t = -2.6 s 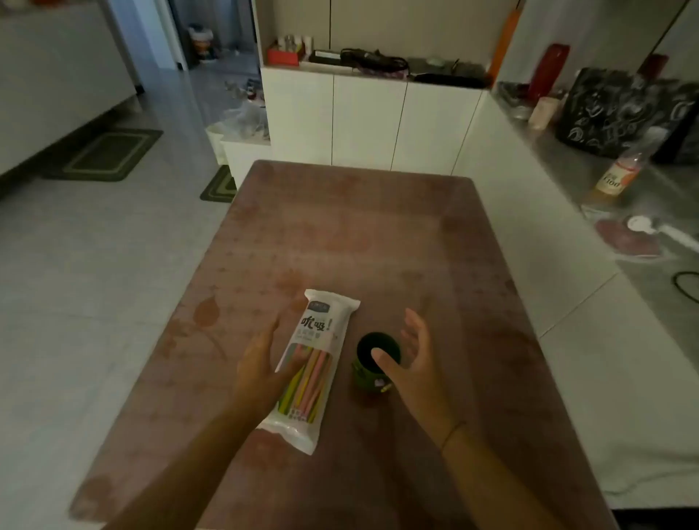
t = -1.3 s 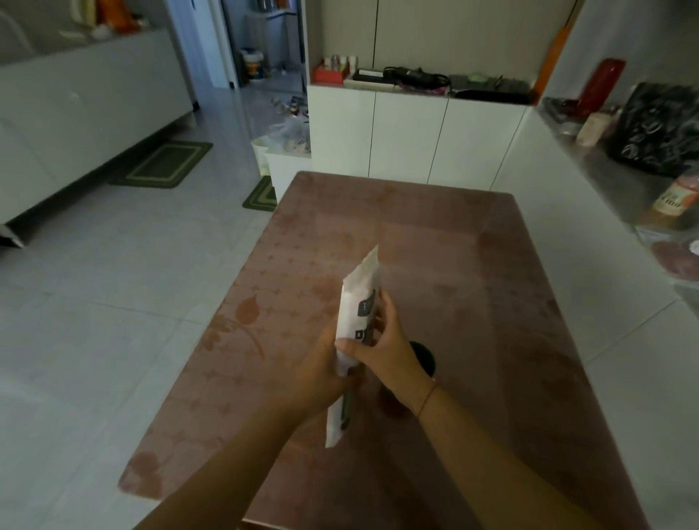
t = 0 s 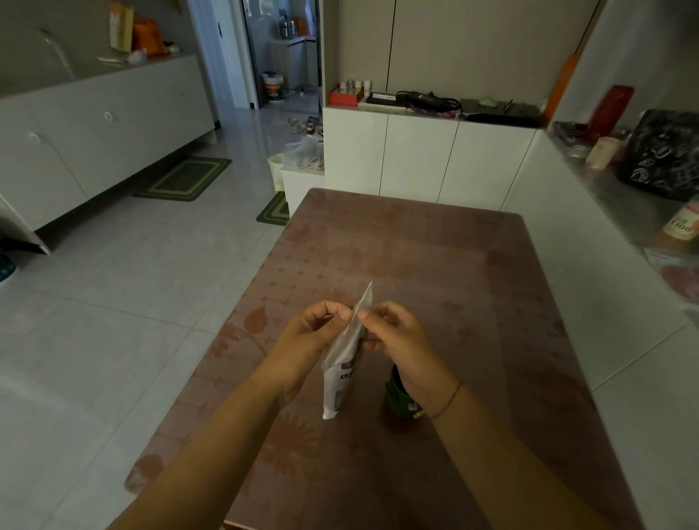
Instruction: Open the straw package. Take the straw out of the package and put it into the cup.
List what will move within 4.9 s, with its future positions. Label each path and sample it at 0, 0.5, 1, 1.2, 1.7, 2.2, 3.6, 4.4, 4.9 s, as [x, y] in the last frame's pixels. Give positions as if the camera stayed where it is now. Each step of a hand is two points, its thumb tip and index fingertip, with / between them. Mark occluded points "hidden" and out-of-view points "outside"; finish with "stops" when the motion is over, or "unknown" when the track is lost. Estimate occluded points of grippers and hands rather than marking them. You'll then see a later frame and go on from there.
white plastic straw package: [343, 358] [344, 366] [344, 366] [342, 362] [351, 359] [361, 346] [322, 302] [292, 332] [298, 335]
bunch of yellow and orange straws: hidden hidden hidden hidden hidden hidden [431, 346] [419, 335] [444, 340]
left hand: [350, 310]/[357, 318] [356, 317]/[349, 331] [351, 319]/[354, 336] [332, 310]/[339, 326] [350, 310]/[348, 319] [342, 305]/[360, 372] [343, 312]/[335, 295] [316, 327]/[308, 314] [322, 333]/[312, 320]
right hand: [357, 309]/[359, 317] [360, 321]/[359, 335] [364, 321]/[355, 337] [379, 317]/[370, 330] [380, 316]/[374, 307] [402, 307]/[391, 297] [440, 329]/[426, 329] [455, 336]/[451, 333] [441, 332]/[433, 327]

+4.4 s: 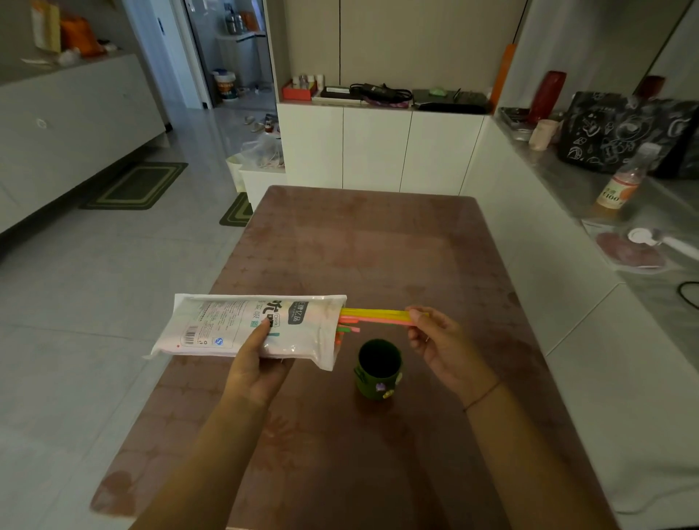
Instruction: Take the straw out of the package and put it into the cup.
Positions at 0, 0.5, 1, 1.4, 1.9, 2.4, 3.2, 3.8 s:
white plastic straw package: [253, 328] [259, 330] [221, 333] [228, 333] [229, 333] [237, 334] [263, 329] [275, 318]
bunch of yellow and orange straws: [377, 317] [400, 319] [419, 314] [451, 314] [472, 314] [449, 317] [415, 337] [407, 341]
left hand: [276, 320]/[269, 309] [283, 325]/[273, 314] [248, 325]/[240, 317] [255, 326]/[246, 319] [256, 327]/[247, 318] [263, 328]/[254, 317] [286, 324]/[276, 315] [296, 314]/[285, 300]
right hand: [410, 314]/[406, 311] [397, 312]/[390, 308] [451, 302]/[445, 302] [482, 300]/[480, 301] [500, 292]/[497, 294] [458, 294]/[455, 295] [432, 307]/[454, 283] [362, 319]/[363, 309]

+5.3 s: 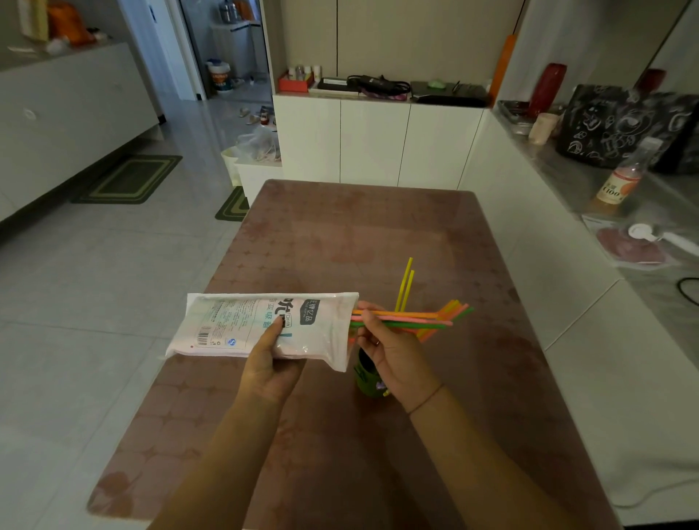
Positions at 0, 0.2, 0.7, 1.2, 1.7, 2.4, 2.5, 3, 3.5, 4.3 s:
white plastic straw package: [266, 327] [250, 326] [228, 337] [253, 329] [259, 325] [258, 286] [256, 279] [248, 304] [247, 318] [266, 322]
bunch of orange, pink and green straws: [400, 319] [402, 313] [452, 296] [408, 326] [410, 325] [414, 310] [414, 310] [414, 310] hidden hidden
bunch of green and orange straws: hidden hidden hidden hidden hidden hidden hidden [359, 316] [368, 311] [379, 305]
left hand: [290, 319]/[279, 307] [269, 314]/[260, 307] [253, 325]/[244, 320] [276, 319]/[267, 311] [281, 316]/[272, 305] [299, 300]/[288, 284] [301, 299]/[287, 280] [279, 305]/[267, 290] [271, 310]/[260, 301] [278, 313]/[272, 307]
right hand: [362, 315]/[357, 305] [385, 306]/[378, 305] [459, 282]/[457, 286] [398, 313]/[417, 333] [417, 302]/[424, 305] [372, 313]/[355, 309] [371, 309]/[355, 307] [368, 309]/[360, 308] [392, 299]/[386, 299] [395, 289]/[384, 292]

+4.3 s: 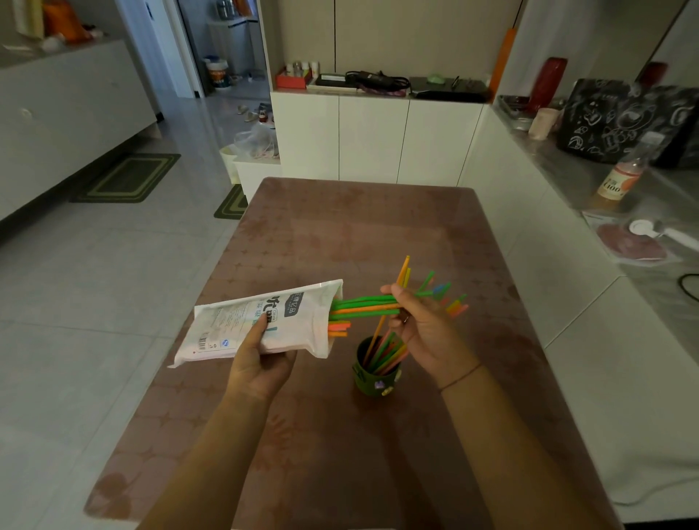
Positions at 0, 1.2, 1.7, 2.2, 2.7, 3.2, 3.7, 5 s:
white plastic straw package: [262, 322] [237, 331] [222, 341] [234, 332] [239, 329] [242, 321] [243, 302] [247, 323]
bunch of green and orange straws: [377, 305] [431, 283] [474, 272] [410, 313] [401, 316] [392, 310] hidden hidden
left hand: [274, 314]/[269, 306] [256, 318]/[249, 314] [238, 332]/[232, 318] [253, 318]/[243, 317] [259, 319]/[251, 314] [261, 312]/[253, 307] [271, 305]/[260, 284] [268, 319]/[258, 304]
right hand: [393, 289]/[381, 292] [443, 268]/[440, 271] [468, 258]/[465, 261] [414, 292]/[419, 288] [406, 296]/[411, 298] [392, 277]/[398, 271] [364, 307]/[350, 303] [398, 297]/[381, 299]

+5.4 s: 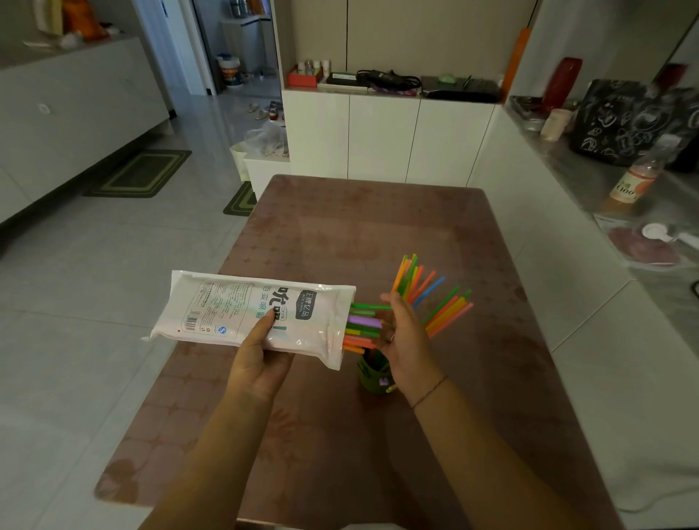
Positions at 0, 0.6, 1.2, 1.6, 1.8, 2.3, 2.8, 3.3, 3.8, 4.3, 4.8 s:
white plastic straw package: [258, 315] [247, 321] [270, 320] [254, 324] [256, 326] [247, 326] [270, 323] [270, 327] [234, 338] [245, 334] [251, 332]
bunch of purple and green straws: [367, 318] [358, 305] [360, 315] [362, 307] [367, 304] [387, 294] [391, 300] [413, 298] [447, 279] [452, 282] [407, 321]
left hand: [280, 312]/[269, 296] [263, 312]/[254, 302] [284, 309]/[279, 298] [275, 313]/[269, 305] [279, 315]/[270, 308] [269, 315]/[263, 307] [286, 312]/[278, 306] [294, 318]/[284, 311] [257, 324]/[249, 322] [266, 321]/[258, 319] [273, 322]/[265, 318]
right hand: [386, 295]/[375, 293] [386, 298]/[383, 295] [378, 307]/[371, 305] [394, 297]/[391, 299] [391, 288]/[383, 288] [393, 287]/[388, 285] [380, 291]/[371, 292] [379, 299]/[375, 294] [433, 270]/[433, 270] [431, 287]/[435, 295] [416, 296]/[420, 295]

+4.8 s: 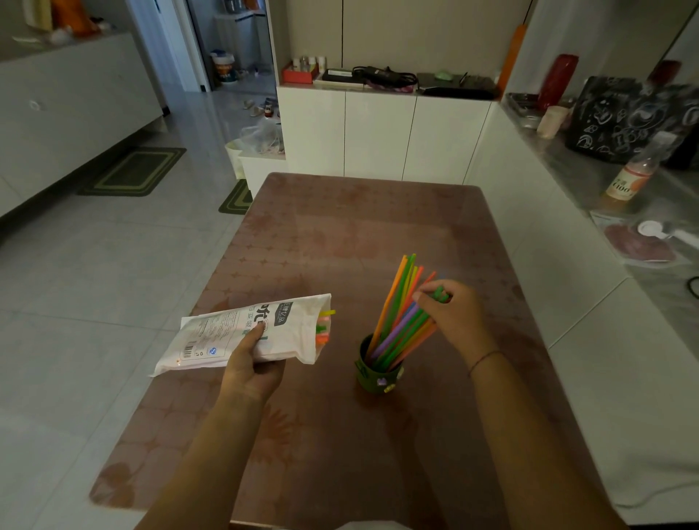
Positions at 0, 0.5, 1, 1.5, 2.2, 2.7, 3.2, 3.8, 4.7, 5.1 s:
white plastic straw package: [248, 333] [252, 332] [257, 325] [237, 281] [246, 297] [236, 315] [254, 315] [243, 320] [237, 325] [223, 333]
bunch of yellow, pink and green straws: hidden hidden hidden hidden [356, 317] [355, 308] [374, 310] [386, 290] [409, 290] [447, 277]
left hand: [270, 323]/[262, 318] [273, 323]/[265, 318] [278, 317]/[270, 308] [287, 295]/[268, 275] [281, 307]/[268, 289] [255, 309]/[247, 297] [280, 308]/[267, 298] [270, 311]/[258, 303] [264, 317]/[253, 309] [251, 322]/[241, 316]
right hand: [414, 296]/[418, 295] [425, 285]/[425, 281] [436, 276]/[441, 261] [363, 307]/[347, 303] [357, 306]/[352, 300] [389, 303]/[386, 301] [368, 304]/[360, 296] [396, 279]/[392, 280] [407, 276]/[405, 285] [452, 261]/[451, 265]

